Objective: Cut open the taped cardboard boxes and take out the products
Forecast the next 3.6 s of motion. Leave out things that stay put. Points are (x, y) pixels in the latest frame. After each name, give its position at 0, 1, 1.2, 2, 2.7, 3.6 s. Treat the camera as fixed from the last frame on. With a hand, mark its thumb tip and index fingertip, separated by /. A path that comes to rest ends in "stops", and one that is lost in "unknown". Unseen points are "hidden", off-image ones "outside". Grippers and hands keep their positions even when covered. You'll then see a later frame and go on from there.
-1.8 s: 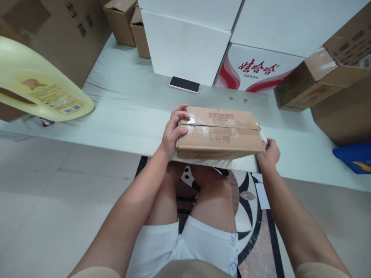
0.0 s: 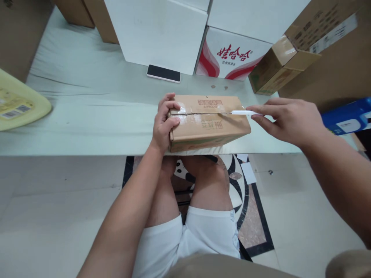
cardboard box with green print: (208, 122) (209, 123) (209, 123) (209, 122) (208, 120) (216, 130)
white utility knife: (245, 114) (266, 113) (269, 114) (242, 125) (240, 126) (255, 114)
left hand: (180, 121)/(177, 111) (181, 122)/(176, 111) (179, 121)/(174, 111) (172, 113)/(174, 110) (179, 117)/(174, 110) (176, 117)/(167, 120)
right hand: (254, 115)/(248, 107) (275, 117)/(269, 112) (269, 125)/(266, 117) (246, 135)/(244, 128) (244, 133)/(243, 127) (252, 132)/(245, 132)

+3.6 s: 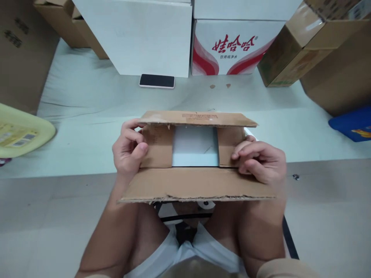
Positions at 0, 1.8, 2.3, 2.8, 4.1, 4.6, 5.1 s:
cardboard box with green print: (197, 156) (193, 146) (184, 144) (168, 146) (172, 132) (138, 128) (114, 101)
light blue and white product box: (195, 147) (195, 147) (178, 143) hidden (197, 113) (346, 19) (238, 96)
right hand: (245, 159)/(237, 157) (246, 149)/(238, 143) (154, 146)/(137, 158) (152, 148)/(135, 147) (182, 159)/(165, 93) (344, 124)/(281, 93) (237, 127)/(226, 123)

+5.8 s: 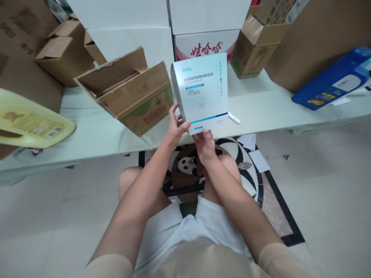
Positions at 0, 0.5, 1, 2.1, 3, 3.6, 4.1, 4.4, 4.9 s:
cardboard box with green print: (132, 94) (132, 94) (132, 94) (132, 94) (132, 94) (135, 100) (157, 82) (242, 56) (247, 55)
light blue and white product box: (201, 93) (179, 56) (181, 97) (256, 86) (230, 42) hidden hidden hidden hidden
left hand: (190, 122)/(179, 104) (146, 108)/(137, 74) (157, 126)/(162, 112) (190, 121)/(183, 127) (193, 126)/(185, 132) (184, 126)/(186, 134) (187, 129)/(188, 137) (189, 130)/(189, 138) (191, 129)/(190, 138)

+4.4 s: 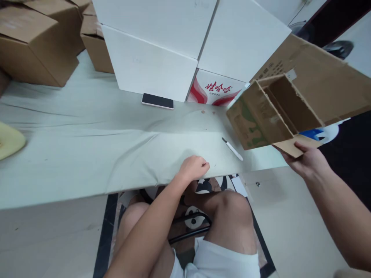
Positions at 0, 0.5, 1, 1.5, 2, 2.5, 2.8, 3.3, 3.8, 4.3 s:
cardboard box with green print: (271, 114) (258, 106) (245, 104) stops
white utility knife: (233, 149) (233, 149) (233, 149) (229, 151) (78, 76) (42, 59) (143, 99) (142, 110) (214, 136) (238, 160)
plain taped cardboard box: (35, 46) (35, 46) (35, 46) (35, 46) (35, 46) (28, 53) (58, 90) (85, 103) (173, 128) (197, 151)
left hand: (205, 165)/(203, 173) (206, 163)/(202, 172) (207, 160)/(205, 169) (199, 163)/(200, 170) (168, 158)/(172, 167) (155, 153)/(160, 160) (100, 142)/(101, 157) (115, 131)/(119, 142) (109, 129)/(113, 138) (177, 146)/(172, 131)
right hand: (290, 142)/(289, 136) (273, 118)/(263, 113) unknown

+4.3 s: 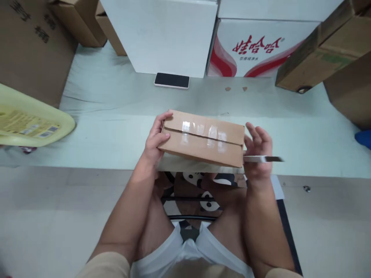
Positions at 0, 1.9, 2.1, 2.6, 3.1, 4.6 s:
white utility knife: (261, 159) hidden (263, 193) (255, 190) (249, 194) (277, 201)
plain taped cardboard box: (203, 141) (224, 148) stops
left hand: (169, 136)/(169, 116) (191, 152)/(185, 138) (191, 153)/(186, 139) (191, 153)/(186, 138) (192, 153)/(186, 139) (192, 157)/(180, 130)

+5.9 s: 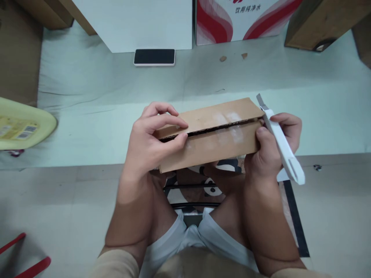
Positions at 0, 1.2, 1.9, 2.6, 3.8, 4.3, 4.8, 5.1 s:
white utility knife: (282, 142) (285, 145) (314, 150) hidden hidden hidden hidden hidden
plain taped cardboard box: (209, 135) (207, 136) (210, 127) (209, 129) (213, 132) (194, 134) (191, 129) (185, 127)
pink product box: hidden hidden (217, 137) (217, 137) (217, 137) (217, 137) (209, 144) (205, 147)
left hand: (184, 133)/(185, 130) (145, 137)/(141, 139) (148, 145)/(175, 126) (149, 154)/(166, 139) (149, 154)/(162, 137) (150, 156)/(154, 142) (150, 143)/(143, 142) (147, 143)/(139, 144)
right hand: (259, 130)/(263, 119) (264, 131)/(273, 125) (295, 140)/(306, 135) unknown

